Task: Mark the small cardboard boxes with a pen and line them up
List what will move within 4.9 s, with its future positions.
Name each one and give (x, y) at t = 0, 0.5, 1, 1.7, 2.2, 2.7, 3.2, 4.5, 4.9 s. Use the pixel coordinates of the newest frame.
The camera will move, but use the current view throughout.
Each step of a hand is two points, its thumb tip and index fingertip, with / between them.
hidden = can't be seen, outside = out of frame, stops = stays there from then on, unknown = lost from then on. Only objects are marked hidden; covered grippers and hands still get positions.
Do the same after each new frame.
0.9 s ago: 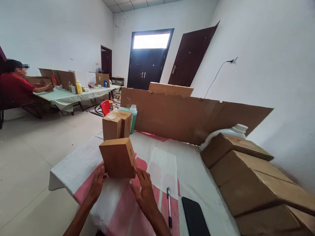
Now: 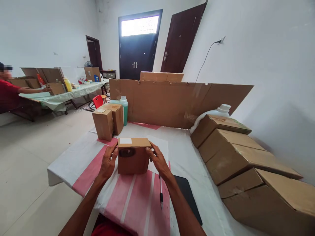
black smartphone: (190, 197) (190, 197) (190, 197) (190, 197) (190, 197) (190, 197) (184, 194) (144, 200) (150, 199)
clear pen with black grip: (161, 190) (161, 190) (167, 191) (174, 191) (172, 190) (163, 170) (165, 179) stops
flat brown cardboard box: (133, 155) (136, 179) (137, 186) (144, 201) (145, 202) (135, 195) (146, 190) (161, 191) (132, 187)
left hand: (117, 149)/(119, 144) (131, 168)/(120, 148) (127, 174)/(114, 151) (140, 185)/(129, 160) (141, 192)/(129, 162) (129, 179)/(117, 159) (140, 176)/(127, 155) (135, 189)/(130, 159) (137, 187)/(128, 159)
right hand: (147, 148)/(145, 144) (152, 169)/(147, 180) (162, 192)/(163, 198) (154, 182)/(154, 182) (149, 183)/(149, 187) (165, 181)/(165, 184) (179, 199)/(189, 197) (153, 188)/(132, 194) (160, 190)/(139, 189)

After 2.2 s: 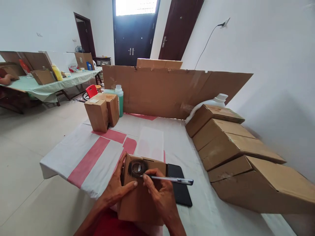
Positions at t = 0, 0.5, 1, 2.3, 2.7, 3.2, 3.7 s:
black smartphone: (179, 186) (179, 186) (178, 181) (139, 192) (146, 191) (159, 193) (183, 188)
clear pen with black grip: (167, 179) (159, 160) (160, 165) stops
flat brown cardboard box: (140, 190) (132, 185) (143, 180) (157, 181) (129, 178) (131, 186) (133, 171)
left hand: (136, 181)/(125, 153) (125, 170)/(113, 151) (136, 167)/(123, 146) (131, 180)/(125, 150) (133, 178)/(124, 151) (134, 174)/(122, 151) (125, 158)/(119, 149)
right hand: (144, 173)/(144, 177) (160, 170)/(160, 172) (173, 185)/(182, 182) (149, 178)/(128, 185) (155, 180)/(134, 179) (175, 186)/(146, 181) (187, 182)/(185, 184)

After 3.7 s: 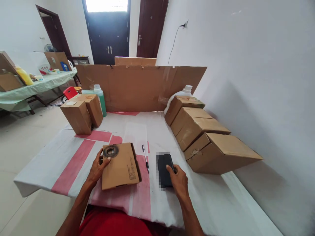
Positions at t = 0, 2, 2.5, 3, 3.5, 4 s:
flat brown cardboard box: (120, 166) (227, 170) stops
narrow cardboard box with white label: (77, 117) (77, 117) (77, 117) (103, 124) (116, 146) (121, 146)
left hand: (110, 156)/(105, 148) (199, 199)/(190, 170) (73, 122)/(66, 121) (97, 130)/(98, 130) (117, 178)/(109, 161) (124, 162)/(118, 142)
right hand: (167, 164)/(167, 166) (232, 188)/(236, 180) (134, 177)/(132, 173) (111, 134)/(114, 129) (129, 154)/(127, 155) (144, 158)/(132, 153)

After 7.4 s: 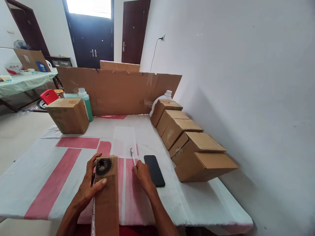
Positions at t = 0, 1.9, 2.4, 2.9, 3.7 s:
black smartphone: (155, 170) (115, 197) (120, 195) (146, 166) (151, 170)
clear pen with black grip: (133, 158) hidden hidden (134, 165) (134, 165)
right hand: (135, 165)/(134, 166) (126, 176)/(103, 186) (130, 179)/(109, 184) (149, 157)/(151, 167) unknown

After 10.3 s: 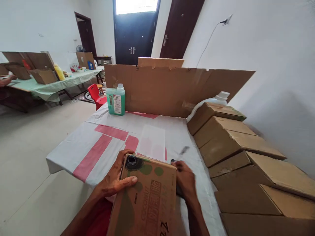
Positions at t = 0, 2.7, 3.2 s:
clear pen with black grip: (180, 155) (158, 156) hidden
cardboard box with green and red print: (145, 198) (161, 190) hidden
left hand: (137, 178)/(133, 153) (128, 184)/(131, 156) unknown
right hand: (172, 159)/(173, 167) (148, 182)/(119, 194) (143, 180)/(120, 180)

